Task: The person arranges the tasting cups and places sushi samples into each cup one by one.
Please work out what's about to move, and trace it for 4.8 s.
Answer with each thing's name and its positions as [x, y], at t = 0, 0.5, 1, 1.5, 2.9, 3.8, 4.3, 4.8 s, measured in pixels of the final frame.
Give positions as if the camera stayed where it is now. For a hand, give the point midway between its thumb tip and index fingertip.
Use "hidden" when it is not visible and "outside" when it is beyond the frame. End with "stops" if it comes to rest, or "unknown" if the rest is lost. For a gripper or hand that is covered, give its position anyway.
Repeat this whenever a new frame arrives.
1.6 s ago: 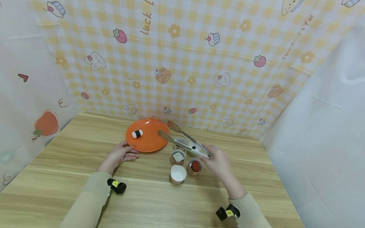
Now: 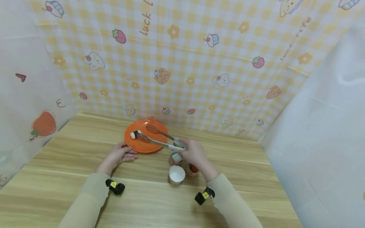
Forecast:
metal tongs with white grips: [164, 140] [159, 142] [155, 142] stops
right hand: [175, 146] [170, 148] [164, 148] [162, 149] [159, 152] [160, 151] stops

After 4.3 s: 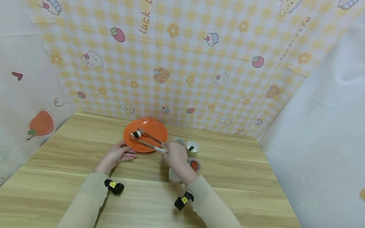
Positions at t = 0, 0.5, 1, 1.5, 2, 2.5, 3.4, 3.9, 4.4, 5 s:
metal tongs with white grips: [152, 142] [153, 143] [156, 142] [162, 141] [167, 142] [175, 143] [187, 146] [195, 151] [202, 159] [204, 168]
white sushi piece with black seaweed band: [136, 134] [136, 133] [137, 133] [142, 130] [146, 130] [153, 129] [161, 135] [168, 141] [173, 149] [176, 159]
right hand: [161, 151] [162, 151] [165, 150] [171, 149] [178, 151] [188, 152] [202, 154] [211, 160] [217, 166] [221, 176]

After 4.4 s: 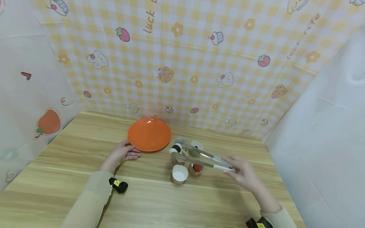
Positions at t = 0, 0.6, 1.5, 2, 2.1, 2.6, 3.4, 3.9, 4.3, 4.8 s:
metal tongs with white grips: [205, 159] [208, 168] [209, 175] [209, 176] [209, 175] [209, 176] [211, 167] [216, 161] [221, 158] [228, 155]
white sushi piece with black seaweed band: [176, 149] [180, 159] [180, 169] [180, 169] [180, 169] [180, 175] stops
right hand: [221, 167] [225, 176] [226, 182] [225, 183] [225, 183] [225, 183] [227, 180] [230, 175] [233, 173] [238, 170]

